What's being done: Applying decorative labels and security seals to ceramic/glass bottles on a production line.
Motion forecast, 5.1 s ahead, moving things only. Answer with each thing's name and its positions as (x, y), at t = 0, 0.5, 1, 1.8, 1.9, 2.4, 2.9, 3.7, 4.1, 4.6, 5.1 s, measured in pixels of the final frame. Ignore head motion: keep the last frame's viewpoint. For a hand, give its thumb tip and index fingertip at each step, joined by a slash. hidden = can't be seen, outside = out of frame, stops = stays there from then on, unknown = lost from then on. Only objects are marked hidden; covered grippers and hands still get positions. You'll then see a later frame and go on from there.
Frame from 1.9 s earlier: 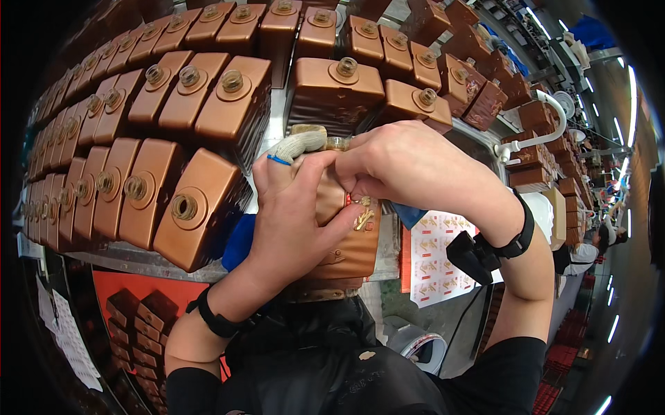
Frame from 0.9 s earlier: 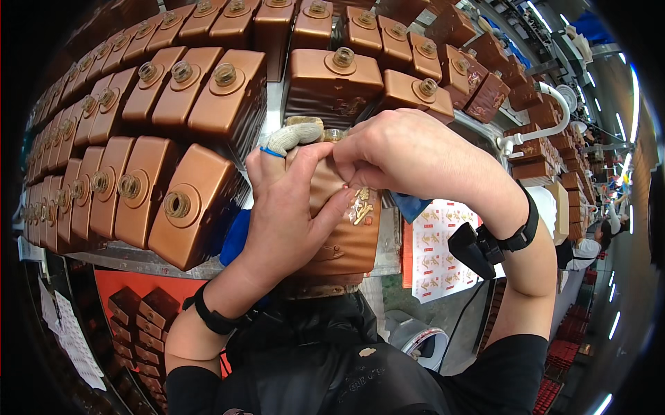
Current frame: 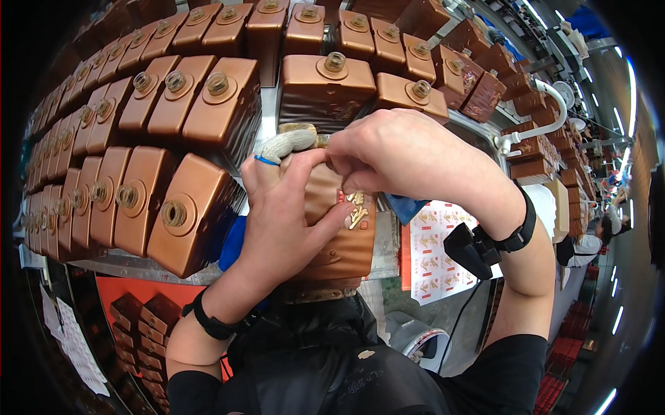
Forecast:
dark blue squeegee card: (406, 209) (447, 168) (399, 291) (379, 272) (381, 272) (385, 272) (407, 219) (364, 170) (427, 185) (472, 242) (469, 251)
left hand: (341, 208)/(328, 153) (338, 203)/(326, 156) (335, 246)/(342, 206) (332, 192)/(318, 145) (331, 194)/(320, 146) (333, 202)/(329, 156) (350, 251)/(351, 220) (349, 250)/(355, 220) (351, 246)/(362, 198) (345, 255)/(363, 199) (341, 251)/(370, 204)
right hand: (358, 182)/(359, 167) (399, 106)/(417, 112) (377, 243)/(375, 234) (359, 220)/(355, 195) (359, 222)/(357, 194) (364, 227)/(364, 195) (409, 225)/(414, 184) (380, 173)/(378, 147) (427, 198)/(435, 174) (464, 248)/(481, 237) (462, 257)/(478, 247)

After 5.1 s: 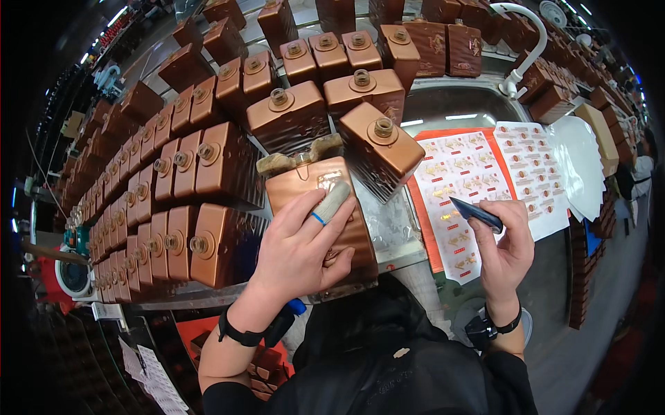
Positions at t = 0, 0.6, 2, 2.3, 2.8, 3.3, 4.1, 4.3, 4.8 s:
dark blue squeegee card: (476, 214) (476, 217) (471, 220) (454, 219) (444, 209) (439, 208) stops
right hand: (471, 222)/(483, 206) (471, 223)/(482, 209) (465, 227)/(476, 213) (450, 225)/(460, 211) (439, 218)/(448, 201) (436, 215)/(444, 198) unknown

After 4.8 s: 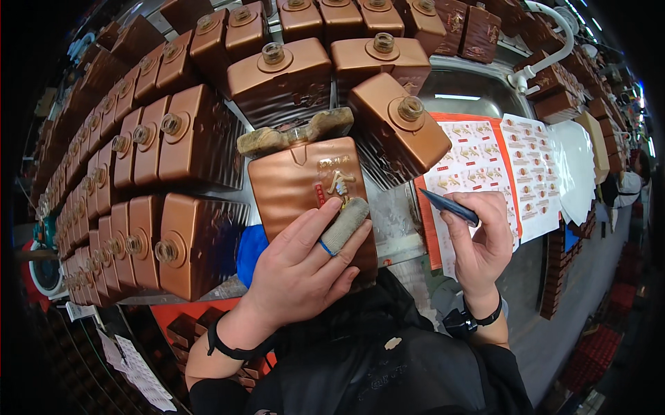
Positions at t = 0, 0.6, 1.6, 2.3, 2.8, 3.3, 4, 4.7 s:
dark blue squeegee card: (450, 206) (363, 197) (406, 273) (526, 224) (531, 269) (531, 222) (532, 245) (539, 249)
bright blue cloth: (250, 254) (250, 254) (264, 253) (346, 177) (336, 178) (336, 187) (352, 235) (327, 252)
red and gold emblem decal: hidden hidden hidden hidden hidden (534, 200) (544, 217) (556, 203)
left hand: (349, 265)/(364, 226) (337, 254)/(326, 216) (273, 282)/(264, 246) (336, 227)/(353, 176) (336, 240)/(338, 174) (337, 246)/(339, 183) (321, 271)/(352, 240) (324, 285)/(330, 262)
right hand: (442, 216)/(458, 198) (391, 210)/(379, 184) (412, 281)/(404, 264) (527, 226)/(537, 209) (548, 242)/(533, 251) (534, 199)/(541, 209) (540, 222)/(535, 223) (550, 215)/(551, 210)

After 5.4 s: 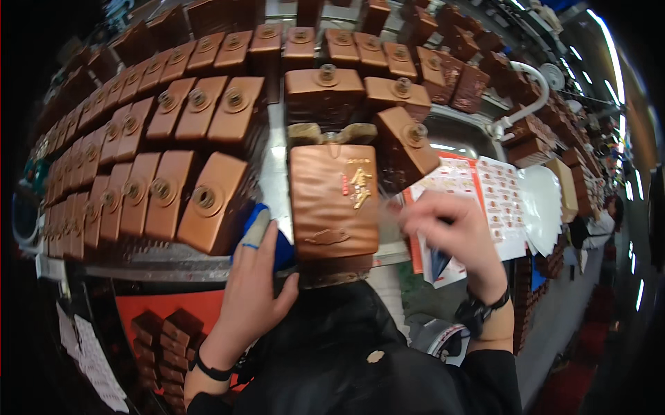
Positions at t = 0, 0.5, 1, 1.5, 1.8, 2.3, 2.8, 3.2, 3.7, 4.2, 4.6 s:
dark blue squeegee card: (439, 259) (454, 162) (487, 229) (384, 286) (379, 285) (374, 283) (374, 283) (374, 284) (378, 295) (405, 237) (416, 238)
bright blue cloth: (266, 239) (249, 248) stops
red and gold emblem decal: (391, 207) (421, 186) (451, 165) (334, 236) stops
left hand: (286, 276)/(274, 223) (304, 255)/(282, 199) (307, 248)/(289, 200) (326, 248)/(288, 195) (322, 251)/(286, 197) (324, 253)/(289, 196) (326, 254)/(288, 195) (330, 249)/(287, 195) stops
right hand: (420, 221)/(412, 214) (450, 144)/(456, 144) (468, 184)/(464, 180) (355, 253)/(356, 238) (356, 250)/(362, 239) (355, 249)/(365, 247) (356, 249)/(364, 247) (356, 248)/(364, 243) (368, 263)/(356, 238) (407, 236)/(405, 207) (402, 239)/(408, 224)

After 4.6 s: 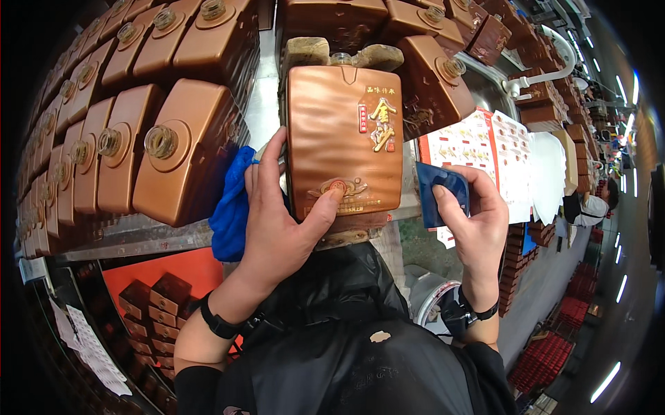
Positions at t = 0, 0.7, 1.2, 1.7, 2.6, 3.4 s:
dark blue squeegee card: (442, 194) (408, 201) (431, 179) (322, 252) (458, 228) hidden
bright blue cloth: (232, 205) (232, 205) (232, 205) (230, 197) (291, 197) (299, 193)
left hand: (333, 197)/(281, 134) (346, 222)/(285, 134) (344, 220)/(286, 134) (302, 250)/(283, 180) (336, 226)/(348, 203) (320, 230)/(332, 212)
right hand: (424, 194)/(431, 176) (402, 200)/(403, 178) (409, 187)/(409, 161) (353, 269)/(323, 247) (441, 237)/(458, 217) (385, 203)/(389, 212)

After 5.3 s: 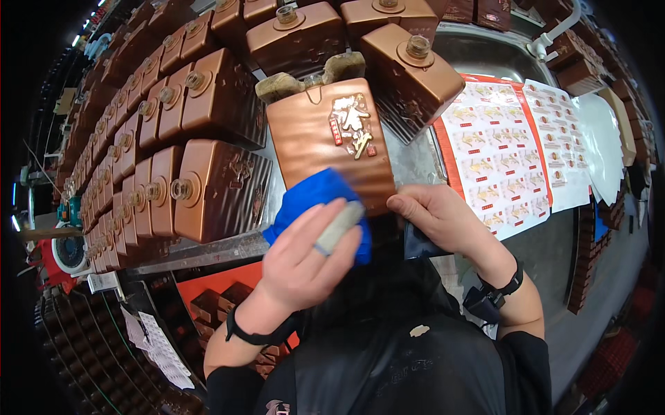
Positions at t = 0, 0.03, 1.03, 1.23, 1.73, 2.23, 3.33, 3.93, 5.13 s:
dark blue squeegee card: (421, 243) (421, 242) (425, 246) (425, 245) (426, 245) (430, 242) (446, 190) (367, 202) (451, 188)
bright blue cloth: (317, 210) (311, 211) (308, 207) (310, 205) (299, 221) (297, 222) (284, 224) (269, 218) (269, 218)
left hand: (346, 244)/(356, 229) (339, 245)/(348, 230) (339, 238)/(344, 222) (344, 233)/(345, 225) (324, 246)/(324, 239) (331, 253)/(330, 244) (293, 240)/(287, 191) (346, 226)/(310, 168) (360, 238)/(372, 212)
right hand: (386, 202)/(395, 217) (386, 202)/(395, 217) (390, 203)/(403, 220) (391, 204)/(406, 223) (394, 205)/(407, 222) (399, 201)/(412, 222) (443, 175)/(435, 174) (378, 203)/(382, 183) (441, 195)/(450, 180)

